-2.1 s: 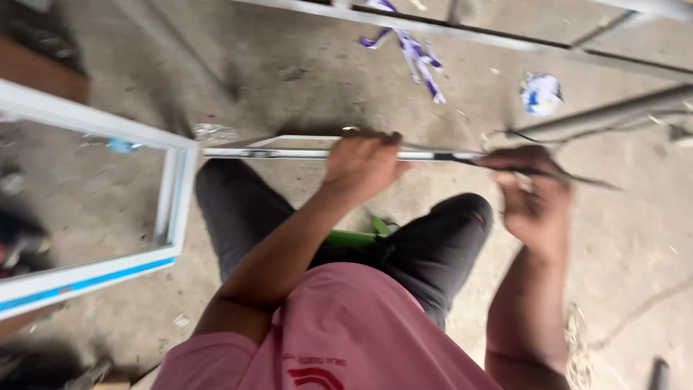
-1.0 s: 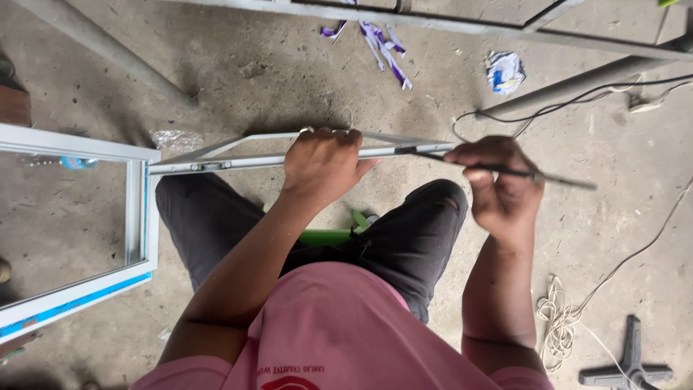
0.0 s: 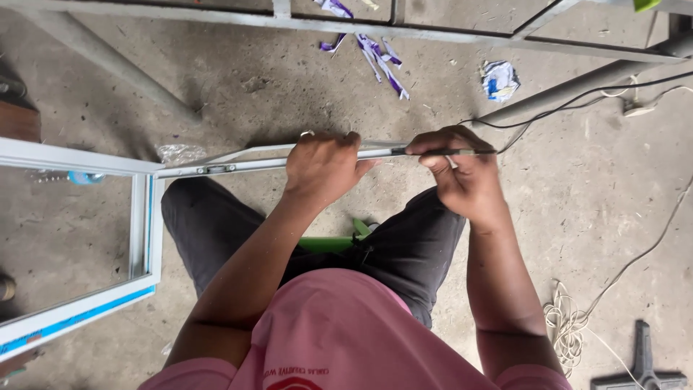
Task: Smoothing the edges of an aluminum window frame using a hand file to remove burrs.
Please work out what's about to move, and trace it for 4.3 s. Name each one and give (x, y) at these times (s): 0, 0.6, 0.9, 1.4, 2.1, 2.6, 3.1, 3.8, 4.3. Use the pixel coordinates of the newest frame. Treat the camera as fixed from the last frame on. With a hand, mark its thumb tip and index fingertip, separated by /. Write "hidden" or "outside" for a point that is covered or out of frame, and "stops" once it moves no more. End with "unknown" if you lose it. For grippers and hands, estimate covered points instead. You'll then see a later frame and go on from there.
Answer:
white aluminum window sash frame: (301, 160) (302, 161) (300, 158) (298, 153) (299, 153) (299, 156) (295, 143) (290, 96) (295, 82)
flat metal hand file: (449, 152) (458, 156) (548, 133) (502, 146) (467, 159) (460, 149) (522, 135) (461, 58) (446, 44)
left hand: (370, 164)/(349, 155) (371, 166)/(349, 157) (377, 160)/(347, 151) (371, 158)/(345, 150) (373, 157)/(346, 148) (372, 161)/(348, 152) (376, 144)/(343, 140) (390, 107)/(339, 99) (392, 71)/(340, 89)
right hand: (421, 157)/(413, 153) (423, 161)/(414, 155) (516, 130)/(533, 110) (461, 140)/(482, 138) (421, 150)/(438, 150) (419, 145)/(437, 144) (479, 132)/(500, 123) (443, 60)/(442, 64) (440, 43)/(439, 47)

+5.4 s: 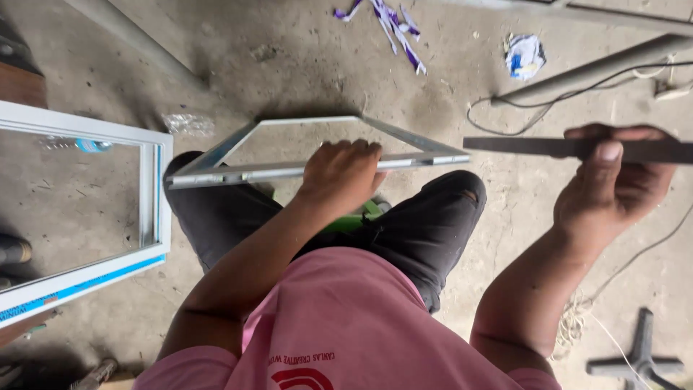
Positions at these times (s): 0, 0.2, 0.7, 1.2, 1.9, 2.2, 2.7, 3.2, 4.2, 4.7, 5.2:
white aluminum window sash frame: (316, 169) (321, 222) (328, 231) (321, 214) (316, 139) (312, 128) (313, 116) (306, 115) (312, 97) (316, 114) (316, 137)
flat metal hand file: (590, 149) (573, 197) (536, 190) (532, 171) (523, 133) (523, 127) (517, 88) (508, 75) (522, 50) (530, 89) (565, 169)
left hand: (381, 170)/(370, 160) (378, 227)/(372, 203) (375, 228)/(373, 217) (369, 201)/(370, 200) (381, 144)/(373, 131) (383, 136)/(375, 124) (388, 125)/(368, 112) (387, 118)/(366, 109) (387, 106)/(370, 91) (387, 120)/(373, 110) (385, 141)/(370, 132)
right hand: (612, 145)/(619, 140) (588, 193)/(590, 194) (579, 192)/(565, 188) unknown

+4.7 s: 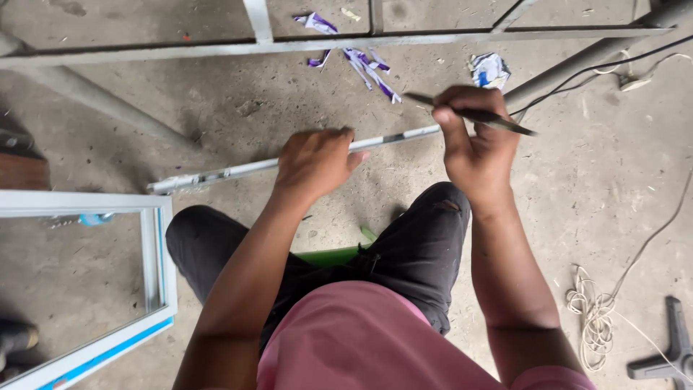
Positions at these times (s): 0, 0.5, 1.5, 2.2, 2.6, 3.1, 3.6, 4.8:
white aluminum window sash frame: (295, 158) (298, 179) (295, 155) (294, 145) (296, 150) (292, 145) stops
flat metal hand file: (472, 114) (517, 178) (458, 112) (483, 105) (440, 108) (442, 97) (428, 109) (453, 110)
left hand: (360, 154)/(346, 146) (362, 173)/(348, 166) (358, 152)/(343, 146) (360, 143)/(336, 136) (360, 146)/(343, 133) stops
right hand: (445, 107)/(455, 109) (473, 168)/(484, 171) (433, 110)/(443, 117) (467, 107)/(461, 102) (426, 117)/(424, 108) (420, 105)/(419, 102) (416, 116)/(414, 109) (432, 116)/(433, 113)

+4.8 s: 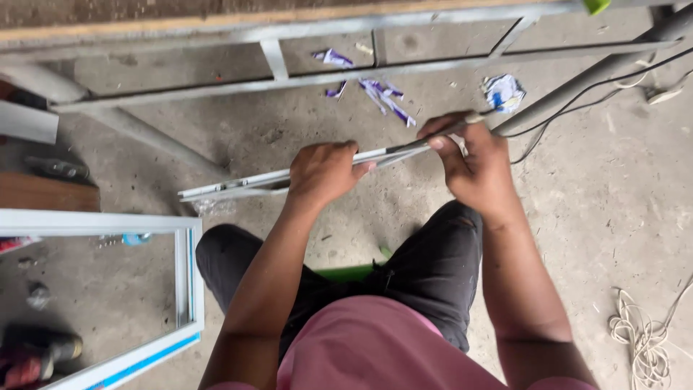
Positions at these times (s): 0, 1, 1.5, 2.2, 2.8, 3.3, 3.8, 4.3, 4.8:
white aluminum window sash frame: (307, 170) (306, 172) (310, 171) (307, 176) (319, 239) (328, 260) (326, 246) (326, 239) (324, 234)
flat metal hand file: (446, 130) (446, 122) (442, 129) (430, 130) (520, 234) (556, 250) (471, 249) (459, 254) (455, 237)
left hand: (367, 169)/(354, 159) (367, 167)/(351, 161) (370, 169)/(354, 161) (368, 172)/(354, 161) (384, 235)/(359, 224) (400, 255)/(373, 240) (412, 232)/(377, 233) (402, 223)/(380, 222) (399, 217)/(378, 217)
right hand: (428, 136)/(428, 134) (429, 125)/(429, 127) (422, 135)/(421, 135) (416, 139)/(413, 137) (499, 235)/(502, 227) (576, 263)/(577, 265) (522, 283)/(457, 262) (492, 294)/(437, 272) (494, 267)/(433, 250)

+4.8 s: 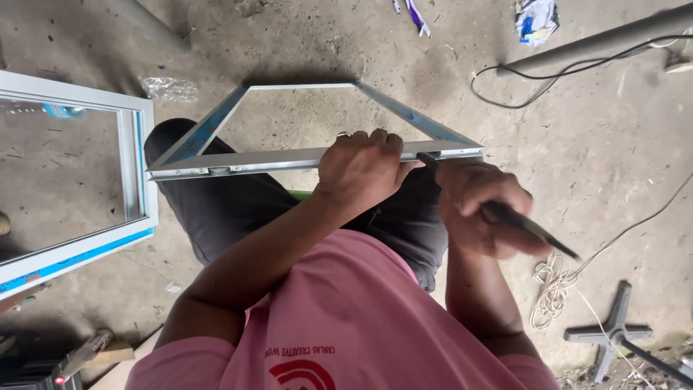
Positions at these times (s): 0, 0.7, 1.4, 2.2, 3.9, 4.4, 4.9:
white aluminum window sash frame: (314, 159) (306, 148) (307, 99) (322, 76) outside (457, 18) (454, 55)
flat metal hand file: (498, 210) (569, 253) (499, 110) (462, 88) (520, 38) (505, 70) (493, 93)
left hand: (411, 156)/(384, 150) (420, 146)/(379, 139) (418, 111)/(379, 99) outside (410, 98)/(417, 91) (444, 91)/(453, 80) (409, 116)/(418, 102)
right hand: (546, 262)/(460, 215) (636, 333)/(534, 255) (463, 111)/(477, 88) (444, 81)/(452, 63) (506, 30)/outside unknown

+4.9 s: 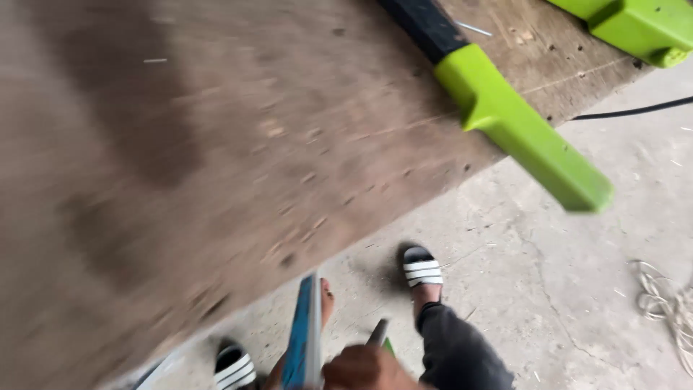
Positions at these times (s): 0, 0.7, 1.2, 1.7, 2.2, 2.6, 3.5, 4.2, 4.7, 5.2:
white aluminum window sash frame: (306, 334) outside outside outside outside outside outside outside outside outside
flat metal hand file: (375, 340) outside outside outside outside outside outside outside outside outside
left hand: (364, 263)/(365, 243) outside outside outside outside outside outside outside unknown
right hand: (332, 382)/(320, 378) outside outside outside outside outside outside outside outside outside

